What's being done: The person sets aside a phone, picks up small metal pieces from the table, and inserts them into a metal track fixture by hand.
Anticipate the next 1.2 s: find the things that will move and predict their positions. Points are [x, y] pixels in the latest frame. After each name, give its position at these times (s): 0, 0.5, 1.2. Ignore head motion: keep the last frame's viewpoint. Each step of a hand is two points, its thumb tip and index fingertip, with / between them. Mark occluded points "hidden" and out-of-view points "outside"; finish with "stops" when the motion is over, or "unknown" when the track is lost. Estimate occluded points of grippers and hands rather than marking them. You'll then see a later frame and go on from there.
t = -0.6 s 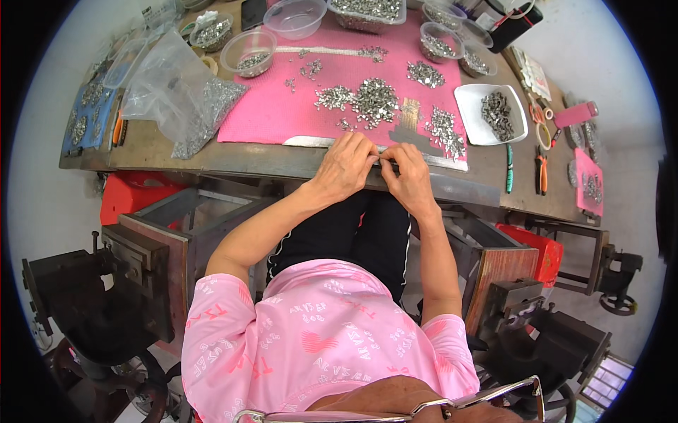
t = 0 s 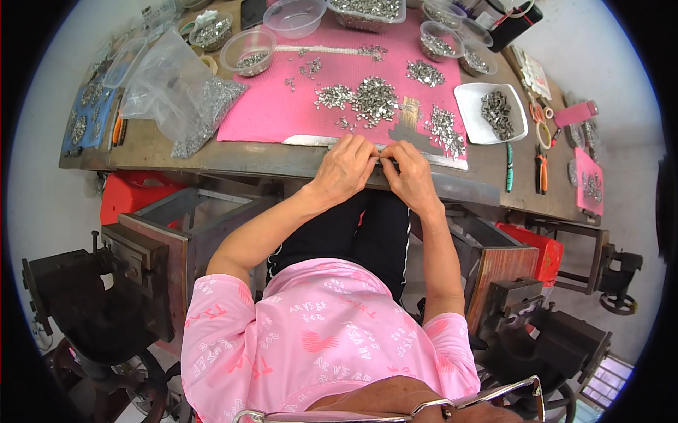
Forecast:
long metal track fixture: [378, 157] [372, 156] [356, 153]
left hand: [371, 159]/[371, 153] [364, 163]/[372, 147] [326, 153]/[324, 128]
right hand: [386, 160]/[387, 155] [382, 161]/[382, 155] [386, 180]/[394, 152]

